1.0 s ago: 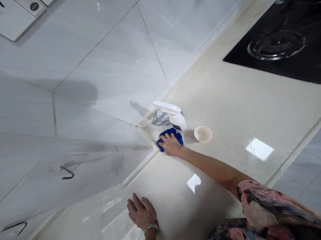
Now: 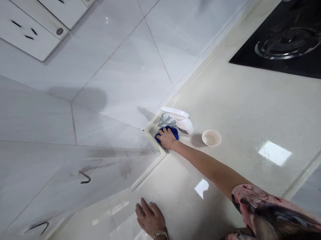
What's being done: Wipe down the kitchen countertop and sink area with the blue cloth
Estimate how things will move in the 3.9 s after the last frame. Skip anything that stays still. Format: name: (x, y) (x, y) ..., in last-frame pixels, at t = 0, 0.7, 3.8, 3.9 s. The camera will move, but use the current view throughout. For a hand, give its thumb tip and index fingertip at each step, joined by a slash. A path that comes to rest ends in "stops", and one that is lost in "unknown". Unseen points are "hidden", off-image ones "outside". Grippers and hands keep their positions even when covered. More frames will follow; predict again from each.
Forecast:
blue cloth: (168, 135) (140, 162) outside (161, 235)
left hand: (150, 203)/(141, 199) (149, 204)/(141, 200) (117, 235)/(130, 222) (125, 227)/(135, 220)
right hand: (162, 141)/(159, 139) (137, 153)/(137, 145) outside/(217, 225) outside/(217, 221)

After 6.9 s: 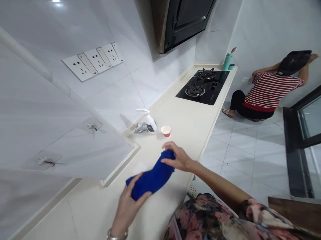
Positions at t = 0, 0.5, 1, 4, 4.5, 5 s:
blue cloth: (153, 178) (147, 160) (170, 169) outside (215, 166) (178, 154)
left hand: (149, 191)/(141, 175) (135, 181)/(136, 173) (138, 183)/(130, 179) unknown
right hand: (162, 161)/(163, 150) (175, 154)/(173, 153) (157, 184)/(154, 171) outside (209, 161)/(211, 157) (170, 157)/(173, 151)

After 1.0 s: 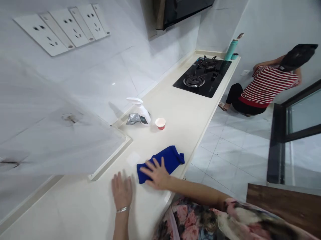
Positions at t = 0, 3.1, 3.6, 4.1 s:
blue cloth: (162, 163) (114, 235) (207, 160) (171, 148)
right hand: (149, 179)/(145, 166) outside (202, 156)/(205, 152) (164, 151)/(167, 145)

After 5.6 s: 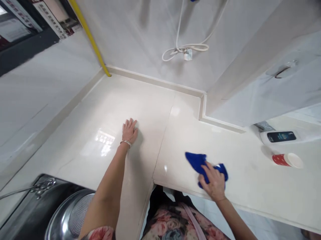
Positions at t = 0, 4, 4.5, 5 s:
blue cloth: (205, 168) (196, 127) (264, 188) hidden
right hand: (202, 174)/(200, 166) (188, 128)/(189, 120) (256, 177)/(259, 175) unknown

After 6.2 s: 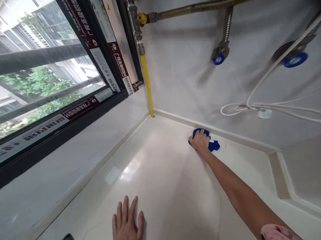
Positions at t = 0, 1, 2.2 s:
blue cloth: (205, 139) (132, 152) (189, 206)
left hand: (139, 215)/(134, 198) (139, 219)/(136, 201) outside/(141, 225)
right hand: (193, 136)/(198, 133) (116, 166)/(119, 156) (176, 216)/(169, 201)

